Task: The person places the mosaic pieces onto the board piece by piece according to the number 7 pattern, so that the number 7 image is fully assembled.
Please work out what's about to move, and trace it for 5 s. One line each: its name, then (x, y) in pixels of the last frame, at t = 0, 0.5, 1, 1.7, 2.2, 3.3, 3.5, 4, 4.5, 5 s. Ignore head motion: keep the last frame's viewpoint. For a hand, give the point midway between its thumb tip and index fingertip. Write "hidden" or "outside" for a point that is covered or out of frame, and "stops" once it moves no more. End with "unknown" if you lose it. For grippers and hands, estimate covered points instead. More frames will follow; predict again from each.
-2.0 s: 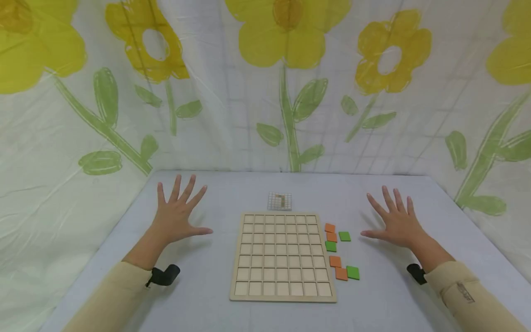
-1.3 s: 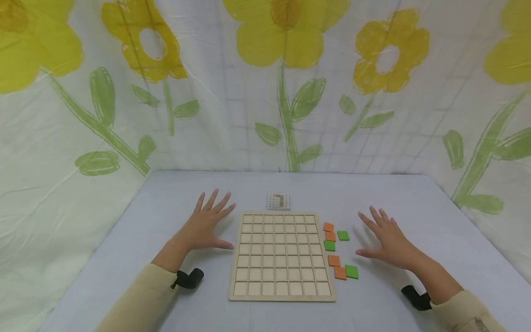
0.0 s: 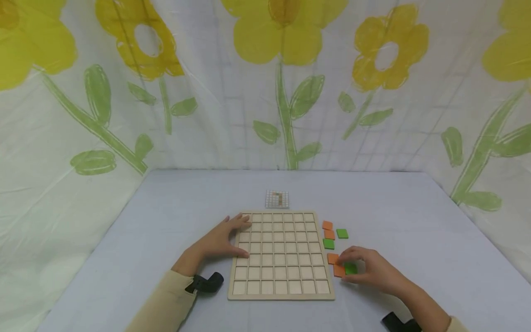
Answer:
orange square mosaic tile: (339, 271) (339, 271) (339, 272) (328, 258) (308, 246) (272, 224) (268, 222) (263, 219) (267, 224) (267, 226)
right hand: (335, 272) (336, 273) (337, 274) (326, 259) (305, 248) (270, 225) (265, 223) (260, 220) (263, 224) (264, 226)

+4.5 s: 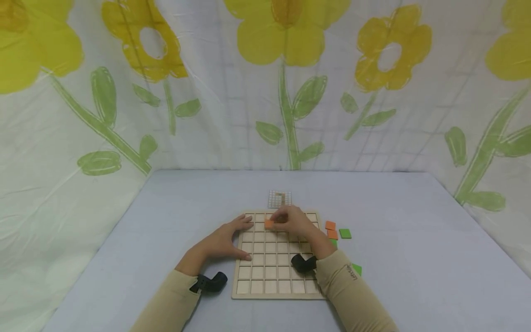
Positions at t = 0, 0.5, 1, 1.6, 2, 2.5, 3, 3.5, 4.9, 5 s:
right hand: (266, 224) (267, 225) (267, 226) (267, 226) (267, 226) (269, 223) (288, 230) (313, 244) (351, 270) (351, 271)

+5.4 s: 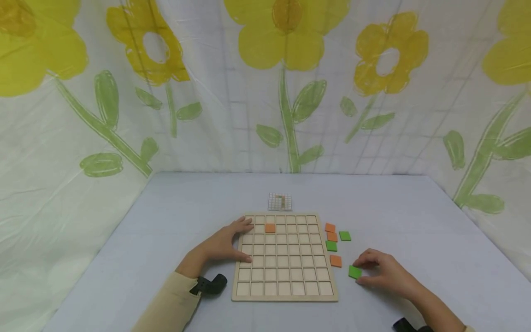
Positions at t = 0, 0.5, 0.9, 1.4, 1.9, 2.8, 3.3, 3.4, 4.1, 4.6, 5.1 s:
green square mosaic tile: (355, 272) (355, 272) (355, 269) (348, 260) (333, 253) (302, 234) (290, 224) (288, 223) (279, 222) (280, 226) (281, 227)
right hand: (350, 275) (352, 276) (351, 272) (344, 262) (331, 255) (299, 235) (287, 226) (285, 224) (276, 223) (277, 227) (278, 228)

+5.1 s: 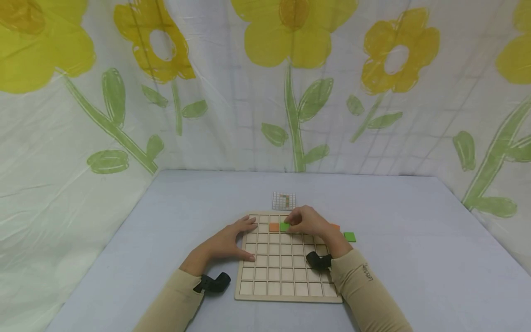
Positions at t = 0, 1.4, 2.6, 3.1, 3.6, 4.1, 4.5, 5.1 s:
orange square mosaic tile: (341, 262) (341, 262) (341, 262) (341, 262) (341, 263) (340, 261) (339, 256) (329, 244)
right hand: (282, 228) (299, 224) (332, 251) (337, 262) (338, 265) (338, 264) (338, 257) (327, 244)

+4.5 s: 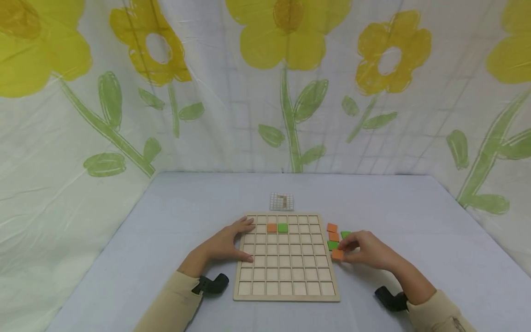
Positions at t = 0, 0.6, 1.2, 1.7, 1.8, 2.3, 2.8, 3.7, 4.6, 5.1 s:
orange square mosaic tile: (337, 255) (326, 243) (309, 232) (297, 227) stops
right hand: (336, 256) (324, 244) (306, 232) (295, 227) (293, 227) (290, 227) (291, 228) (291, 228) (304, 226) (319, 234)

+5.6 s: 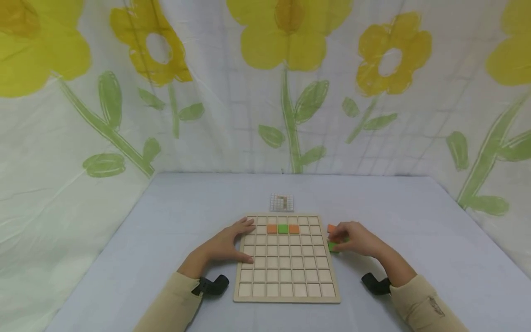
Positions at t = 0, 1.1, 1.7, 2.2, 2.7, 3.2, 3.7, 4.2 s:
green square mosaic tile: (334, 247) (335, 249) (335, 250) (333, 246) (322, 240) (310, 235) (298, 231) (293, 233)
right hand: (327, 245) (335, 252) (335, 252) (333, 248) (322, 242) (309, 235) (296, 231) (292, 234)

